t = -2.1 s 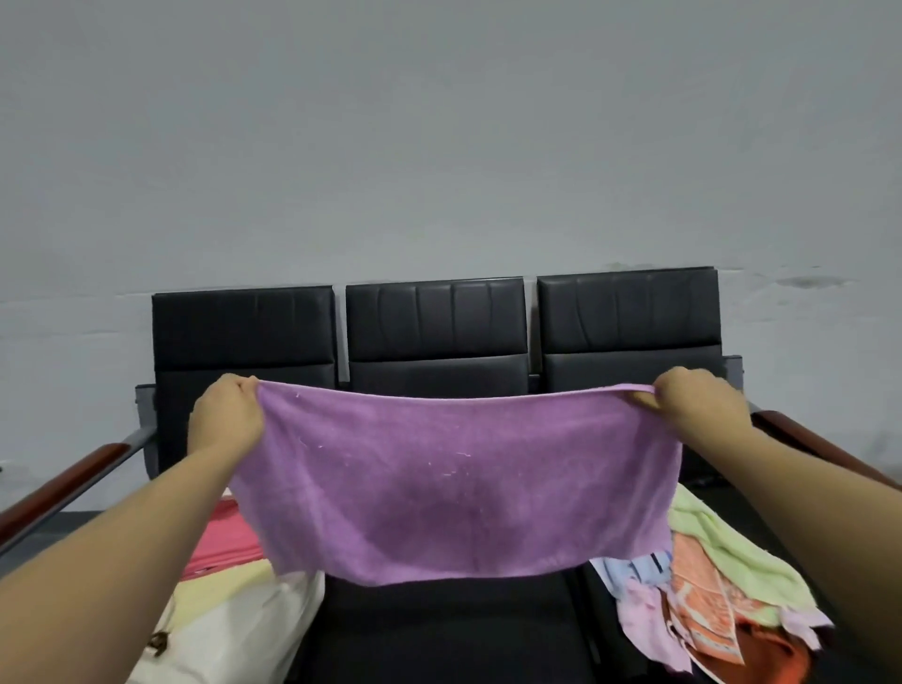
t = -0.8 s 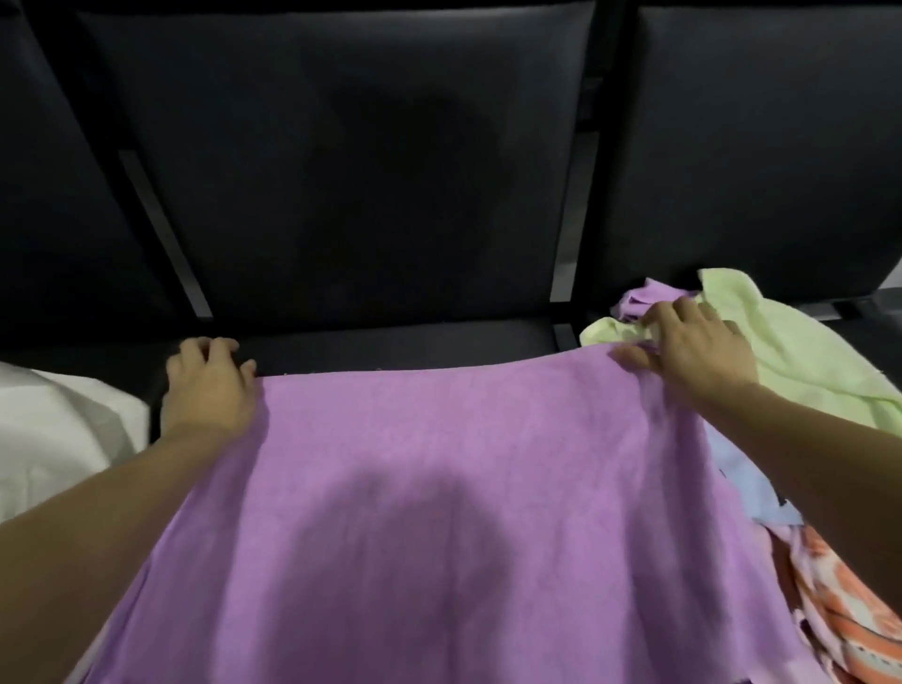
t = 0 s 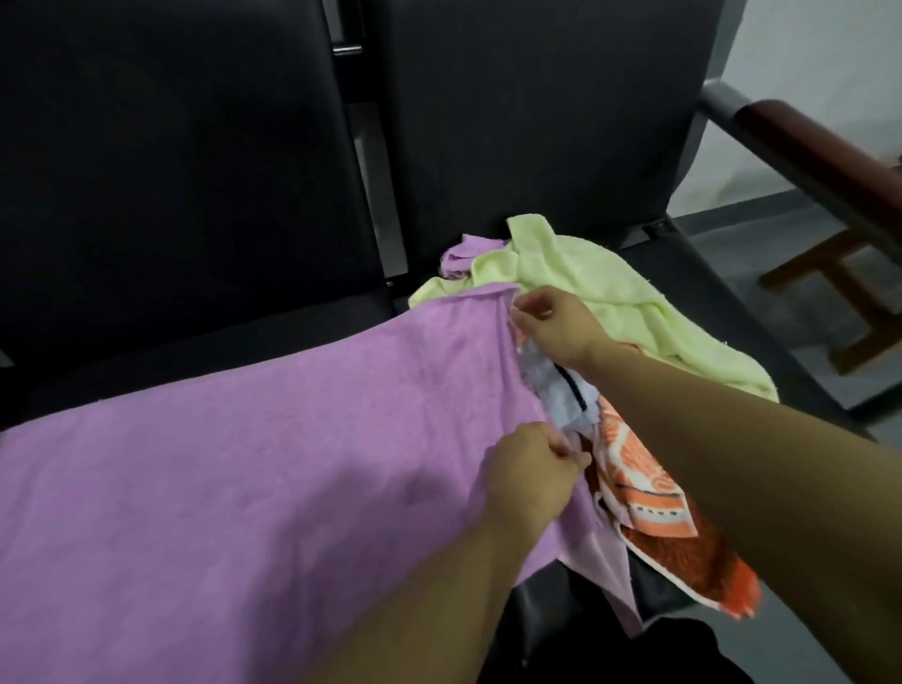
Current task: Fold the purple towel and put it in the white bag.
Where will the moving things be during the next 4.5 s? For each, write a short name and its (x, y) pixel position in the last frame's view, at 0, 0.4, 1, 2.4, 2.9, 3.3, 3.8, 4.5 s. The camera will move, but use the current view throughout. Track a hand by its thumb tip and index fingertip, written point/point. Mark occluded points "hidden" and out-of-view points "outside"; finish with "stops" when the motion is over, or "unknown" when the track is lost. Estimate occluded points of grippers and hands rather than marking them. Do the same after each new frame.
purple towel: (268, 508) (295, 492) (296, 482) (143, 596) (90, 622) (123, 581) (240, 527) (273, 528)
left hand: (590, 457)/(573, 460) (575, 455)/(544, 442) (571, 461)/(564, 474) (33, 612)/outside outside (144, 643)/(105, 559) (265, 615)/(252, 520) (156, 542)/(112, 577)
right hand: (515, 314)/(516, 310) (502, 315)/(498, 291) (499, 290)/(509, 285) (122, 351)/(141, 313) outside (174, 550)/(190, 478) (319, 506)/(333, 418) (379, 460)/(419, 477)

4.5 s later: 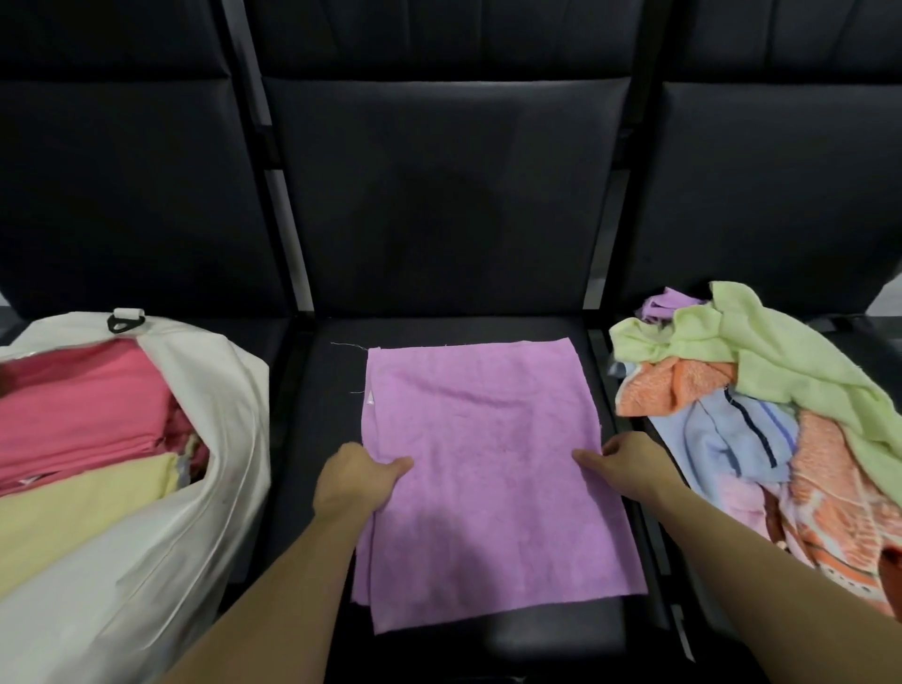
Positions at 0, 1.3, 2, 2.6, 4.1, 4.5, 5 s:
purple towel: (490, 477) (487, 498) (484, 476) (490, 476) (491, 499) (475, 477) (70, 494)
left hand: (410, 458)/(374, 473) (399, 456)/(379, 437) (455, 481)/(444, 447) (446, 450)/(437, 473) (457, 461)/(414, 475) (443, 443)/(424, 446) (3, 439)/(25, 458)
right hand: (576, 452)/(617, 474) (563, 449)/(572, 423) (509, 509)/(514, 497) (533, 459)/(541, 481) (522, 457)/(552, 485) (509, 434)/(511, 426) (147, 434)/(151, 435)

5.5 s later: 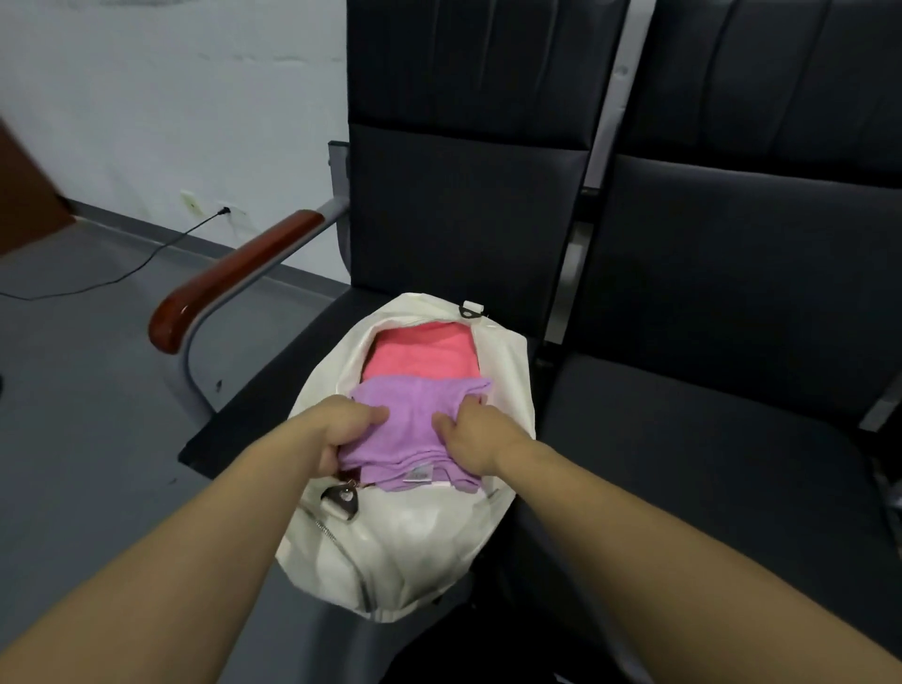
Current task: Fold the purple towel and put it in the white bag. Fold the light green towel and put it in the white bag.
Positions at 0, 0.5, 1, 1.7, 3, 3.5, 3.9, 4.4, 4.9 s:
purple towel: (411, 427) (396, 421) (399, 415) (360, 406) stops
light green towel: outside outside outside outside outside outside (860, 589) (817, 579) (796, 574)
left hand: (387, 415)/(374, 424) (356, 433)/(336, 419) (432, 458)/(413, 470) (526, 392)/(493, 411) outside/(887, 477) (877, 403)/(850, 410) (608, 448)/(560, 441) (673, 498)/(660, 469) (677, 510)/(667, 491)
right hand: (440, 412)/(463, 417) (417, 416)/(433, 410) (439, 419)/(442, 428) (596, 437)/(582, 436) outside outside outside/(878, 577) outside (834, 521)/(825, 485)

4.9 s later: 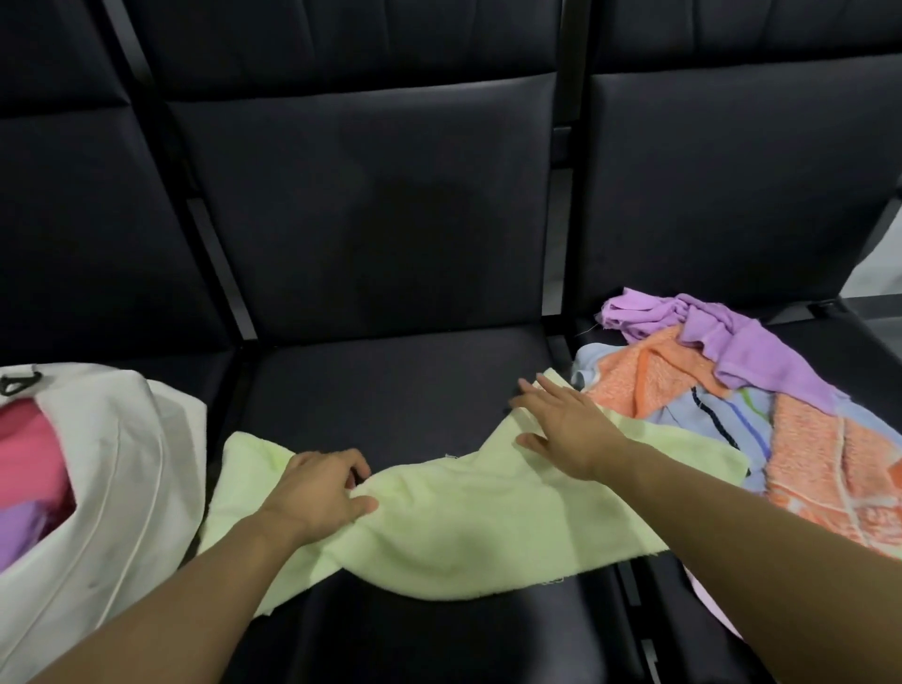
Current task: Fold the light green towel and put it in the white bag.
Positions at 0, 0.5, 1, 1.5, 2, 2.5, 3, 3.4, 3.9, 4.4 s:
light green towel: (472, 515) (463, 477) (461, 563) (484, 562) (503, 509) hidden hidden hidden hidden (452, 480)
left hand: (378, 494)/(369, 476) (343, 461)/(334, 447) (398, 527)/(388, 500) (415, 485)/(402, 502) (353, 323)/(304, 379) (166, 321)/outside outside unknown
right hand: (514, 432)/(508, 397) (522, 442)/(553, 420) (548, 477)/(592, 480) (576, 502)/(634, 494) (588, 265)/(657, 287) outside outside unknown

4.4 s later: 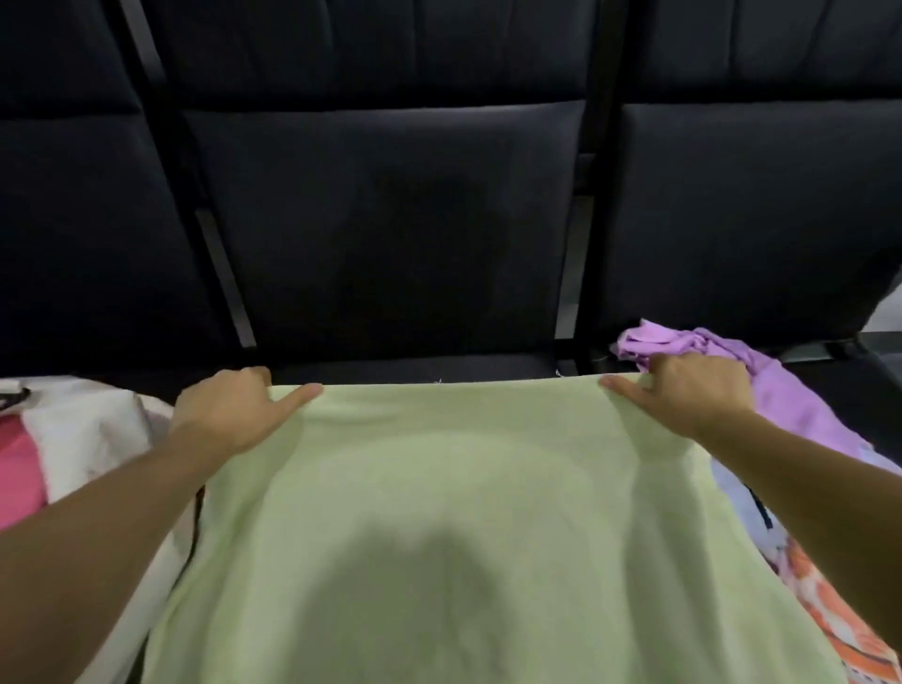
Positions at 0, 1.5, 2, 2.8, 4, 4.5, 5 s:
light green towel: (465, 536) (505, 526) (492, 530) (463, 572) (363, 542) (373, 546) (375, 538)
left hand: (320, 383)/(261, 405) (861, 575)/(754, 603) (766, 551)/(763, 594) (760, 503)/(722, 556) (226, 533)/(204, 530) (238, 497)/(224, 486) (258, 493)/(240, 528)
right hand: (608, 378)/(662, 387) (689, 439)/(667, 434) (725, 439)/(716, 406) (696, 378)/(708, 328) (390, 447)/(380, 424) (513, 512)/(503, 503) (492, 509)/(498, 536)

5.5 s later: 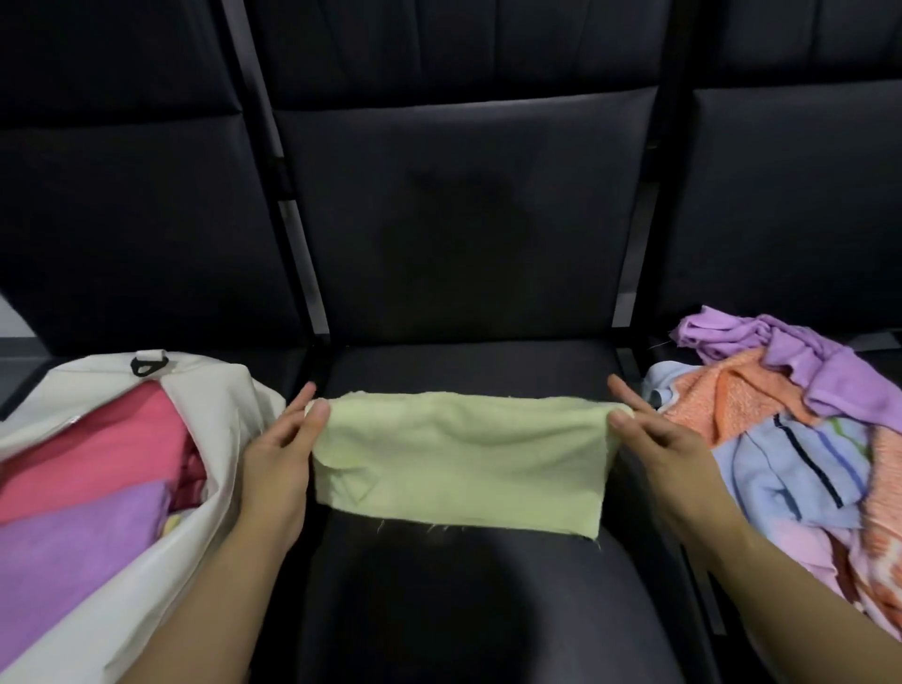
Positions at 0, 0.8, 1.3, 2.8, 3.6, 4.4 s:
light green towel: (465, 460) (479, 518) (482, 507) (497, 509) (495, 530) (485, 519)
left hand: (327, 404)/(342, 412) (360, 486)/(320, 466) (470, 543)/(458, 509) (460, 468)/(415, 424) (426, 491)/(383, 467) (454, 482)/(428, 467)
right hand: (612, 417)/(594, 425) (615, 478)/(629, 451) (558, 532)/(558, 507) (559, 493)/(566, 502) (569, 514)/(591, 490) (532, 478)/(539, 488)

